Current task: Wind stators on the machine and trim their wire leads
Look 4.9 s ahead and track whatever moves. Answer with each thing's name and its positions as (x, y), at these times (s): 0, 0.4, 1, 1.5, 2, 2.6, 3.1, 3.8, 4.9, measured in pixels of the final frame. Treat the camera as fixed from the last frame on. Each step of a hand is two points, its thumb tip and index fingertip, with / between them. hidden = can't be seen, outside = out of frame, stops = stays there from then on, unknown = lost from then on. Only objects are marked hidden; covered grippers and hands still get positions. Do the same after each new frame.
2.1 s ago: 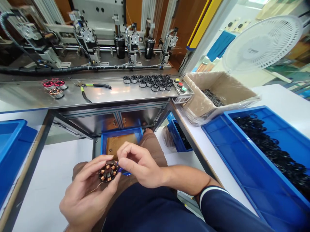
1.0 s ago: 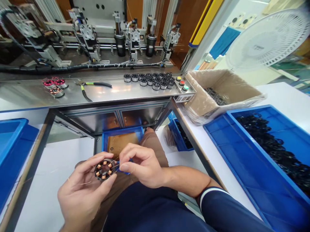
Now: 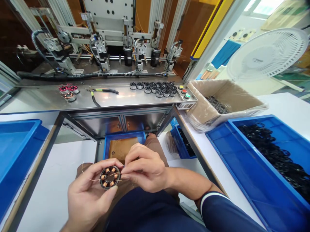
copper-wound stator: (110, 177) (109, 174) (119, 175) (114, 169) (114, 167) (118, 158) (116, 169) (116, 164) (119, 168)
left hand: (117, 178)/(114, 164) (118, 173)/(109, 161) (123, 182)/(127, 162) (125, 171)/(114, 157) (124, 178)/(109, 153) (107, 169)/(119, 151) (94, 195)/(103, 162) (121, 174)/(109, 163) (110, 166)/(125, 161)
right hand: (122, 181)/(121, 177) (123, 185)/(122, 185) (121, 197)/(123, 187) (127, 180)/(123, 181) (125, 169)/(123, 168) (128, 161)/(127, 162) (126, 168)/(126, 168) (125, 157)/(129, 164) (126, 171)/(125, 168)

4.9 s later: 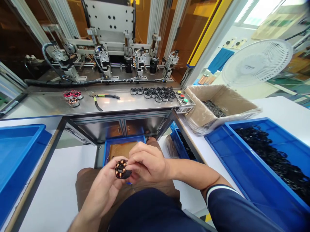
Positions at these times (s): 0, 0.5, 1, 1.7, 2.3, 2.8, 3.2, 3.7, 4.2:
copper-wound stator: (123, 169) (121, 170) (111, 175) (102, 178) (114, 172) (115, 167) (119, 173) (110, 163) (114, 170)
left hand: (114, 168)/(128, 163) (118, 176)/(122, 166) (104, 202)/(100, 173) (86, 192)/(87, 171) (100, 188)/(94, 168) (114, 175)/(118, 158) (122, 184)/(115, 159) (114, 172)/(104, 159) (120, 178)/(111, 165)
right hand: (129, 171)/(128, 169) (130, 183)/(126, 162) (124, 166)/(121, 170) (114, 166)/(118, 170) (121, 165)/(126, 168) (126, 167)/(130, 169) (127, 168)/(131, 168) (116, 182)/(122, 179) (128, 168)/(113, 176)

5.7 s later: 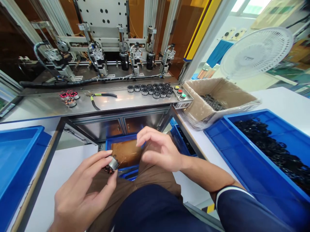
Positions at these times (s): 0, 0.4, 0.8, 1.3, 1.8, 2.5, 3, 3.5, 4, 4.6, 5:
copper-wound stator: (111, 165) (109, 170) (106, 183) (85, 186) (59, 170) (60, 177) (86, 172) (87, 172) (84, 177) (87, 177) (89, 180)
green and black wire cutters: (97, 98) (97, 98) (97, 98) (97, 98) (93, 99) (115, 150) (119, 180) (120, 178) (118, 182) (118, 178) (115, 182)
left hand: (113, 173)/(112, 160) (108, 178)/(110, 160) (101, 188)/(106, 177) (89, 193)/(84, 182) (63, 170)/(53, 161) (66, 177)/(55, 168) (90, 172)/(82, 162) (90, 173)/(81, 162) (83, 179)/(77, 174) (86, 180)/(78, 175) (88, 184)/(81, 179)
right hand: (136, 161)/(137, 152) (114, 171)/(119, 173) (120, 169)/(126, 158) (100, 177)/(112, 174) (87, 105)/(96, 90) (112, 168)/(107, 149) (125, 195)/(105, 172) (129, 187)/(109, 172) (125, 195)/(105, 172) (126, 189)/(107, 171) (119, 198)/(103, 171)

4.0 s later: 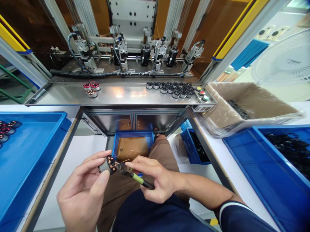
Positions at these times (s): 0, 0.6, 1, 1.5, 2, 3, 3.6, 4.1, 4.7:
copper-wound stator: (108, 166) (110, 167) (111, 170) (112, 169) (112, 169) hidden (112, 169) (108, 165) (93, 169)
green and black wire cutters: (136, 177) (136, 173) (133, 176) (133, 172) (147, 172) (144, 183) (143, 181) (145, 169) (148, 166)
left hand: (106, 168)/(101, 162) (108, 169)/(103, 163) (110, 173)/(106, 167) (109, 174)/(106, 167) (112, 176)/(104, 165) unknown
right hand: (141, 191)/(125, 164) (142, 185)/(127, 164) (136, 193)/(125, 163) (141, 185)/(126, 162) (160, 192)/(135, 167) (162, 211)/(129, 177) (159, 207)/(128, 179) (157, 194)/(133, 164) (159, 191)/(136, 164)

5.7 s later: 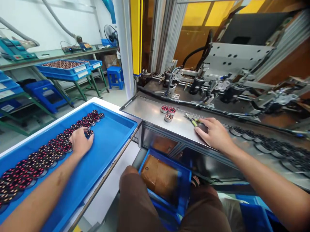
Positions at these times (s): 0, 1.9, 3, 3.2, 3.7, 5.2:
green and black wire cutters: (196, 123) (197, 123) (204, 128) stops
copper-wound stator: (169, 117) (169, 117) outside outside outside outside
right hand: (197, 128)/(197, 121) (197, 128)/(197, 122) outside unknown

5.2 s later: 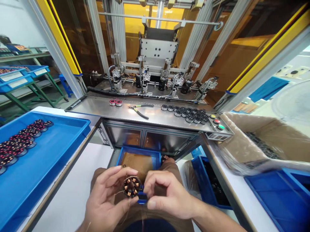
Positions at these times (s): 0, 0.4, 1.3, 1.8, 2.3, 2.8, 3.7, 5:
copper-wound stator: (132, 186) (135, 187) (133, 191) (132, 191) (129, 186) (129, 191) (128, 192) (138, 188)
left hand: (135, 194)/(117, 169) (138, 194)/(124, 171) (135, 195)/(132, 182) (134, 195)/(134, 182) (135, 190)/(130, 177) (131, 194)/(130, 181) (133, 197)/(131, 179) (146, 199)/(137, 179)
right hand: (145, 208)/(148, 200) (145, 187)/(150, 191) (146, 182)/(147, 190) (145, 177)/(146, 185) (141, 195)/(141, 188) (141, 186)/(144, 194) (146, 203)/(142, 204) unknown

